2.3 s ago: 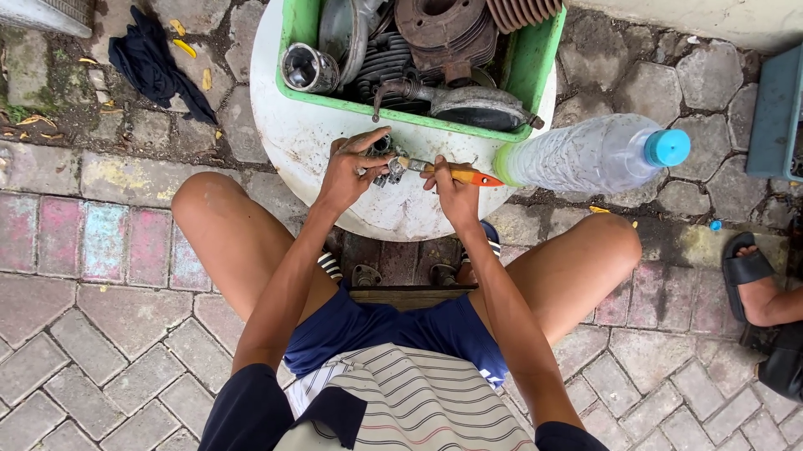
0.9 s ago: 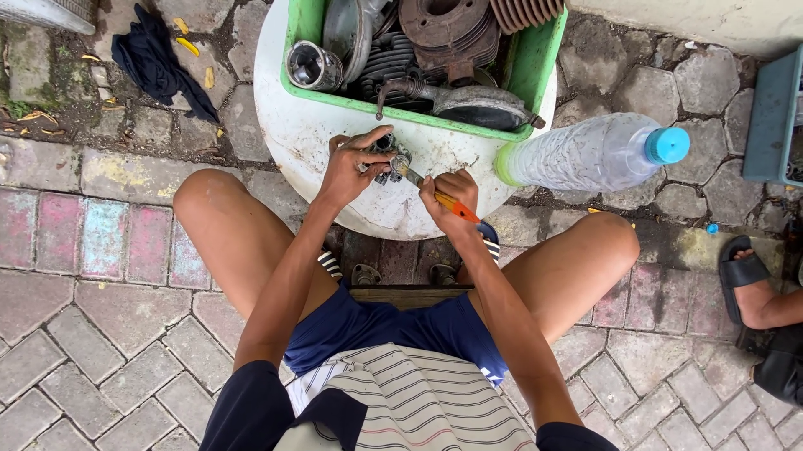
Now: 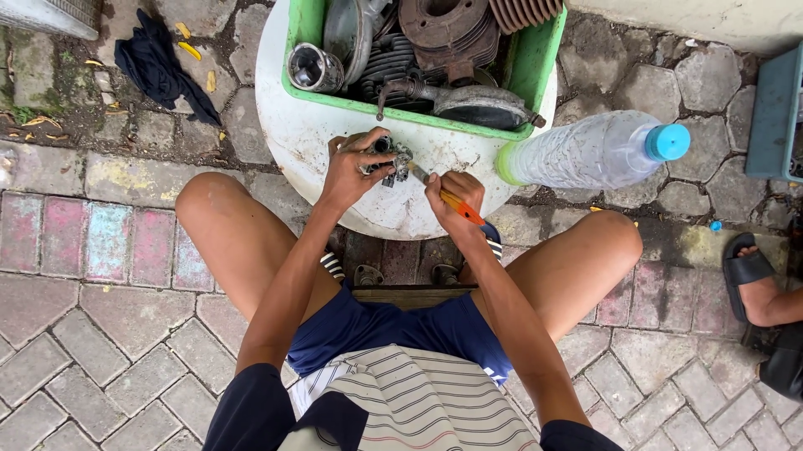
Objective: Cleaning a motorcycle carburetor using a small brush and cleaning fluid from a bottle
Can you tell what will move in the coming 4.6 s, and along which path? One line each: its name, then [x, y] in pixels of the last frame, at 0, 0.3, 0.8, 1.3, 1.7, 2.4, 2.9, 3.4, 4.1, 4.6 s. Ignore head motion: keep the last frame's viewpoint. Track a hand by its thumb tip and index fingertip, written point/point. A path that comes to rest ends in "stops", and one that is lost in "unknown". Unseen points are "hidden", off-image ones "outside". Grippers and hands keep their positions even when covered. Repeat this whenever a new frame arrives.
small metal carburetor: [391, 159] [390, 159] [392, 159] [390, 159] [389, 160] [400, 162] [399, 171] [390, 179] [376, 170] [371, 166]
small orange-handled brush: [445, 195] [438, 198] [435, 199] [457, 181] [455, 183] [450, 181] [449, 188] [452, 181] [438, 190] [428, 193]
left hand: [393, 164]/[397, 154] [394, 163]/[397, 154] [395, 163]/[397, 154] [392, 165]/[397, 156] [393, 166]/[397, 156] [415, 179]/[405, 136] [414, 171]/[410, 155] [401, 178]/[403, 166] [381, 162]/[373, 165] [362, 154]/[355, 159]
right hand: [436, 174]/[434, 197] [429, 178]/[430, 203] [428, 180]/[430, 205] [445, 177]/[433, 197] [447, 174]/[432, 196] [437, 168]/[427, 195] [440, 169]/[424, 194] [443, 168]/[424, 188] [430, 169]/[412, 191] [418, 173]/[406, 198]

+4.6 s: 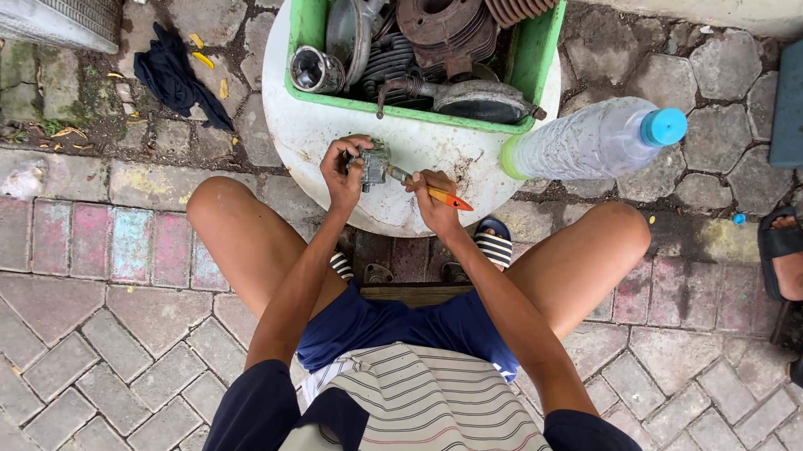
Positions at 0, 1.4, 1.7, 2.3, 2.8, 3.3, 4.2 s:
small metal carburetor: [371, 164] [363, 164] [358, 163] [385, 161] [403, 159] [400, 162] [397, 163]
small orange-handled brush: [428, 189] [422, 181] [412, 195] [425, 194] [447, 184] [424, 210] [422, 216]
left hand: [362, 152]/[356, 158] [349, 153]/[342, 158] [341, 155]/[337, 161] [376, 148]/[374, 151] [416, 144]/[417, 141] [404, 147]/[411, 138] [389, 182]/[400, 149]
right hand: [417, 170]/[406, 195] [407, 170]/[397, 196] [397, 176]/[394, 204] [412, 177]/[408, 202] [434, 170]/[424, 185] [413, 195]/[413, 186] [410, 194]/[413, 184]

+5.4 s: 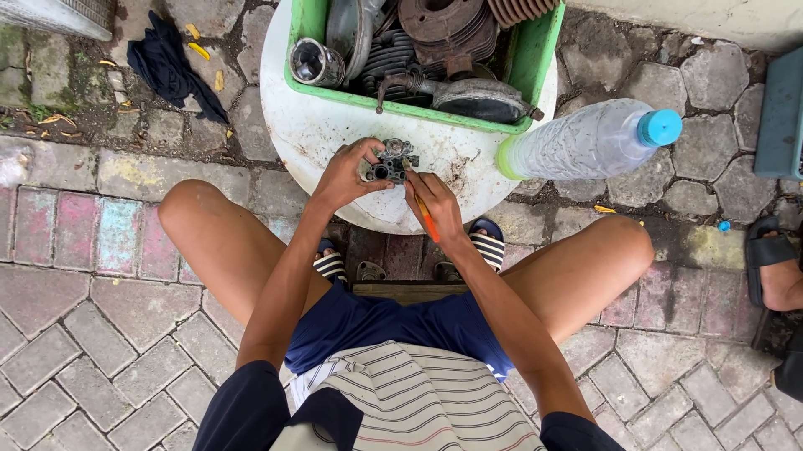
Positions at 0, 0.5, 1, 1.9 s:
small orange-handled brush: [420, 203] [423, 201] [427, 197] [435, 179]
left hand: [393, 186]/[382, 149] [388, 186]/[382, 151] [387, 187]/[379, 154] [395, 183]/[391, 134]
right hand: [405, 183]/[405, 172] [409, 182]/[408, 171] [412, 181]/[409, 169] [414, 174]/[423, 169]

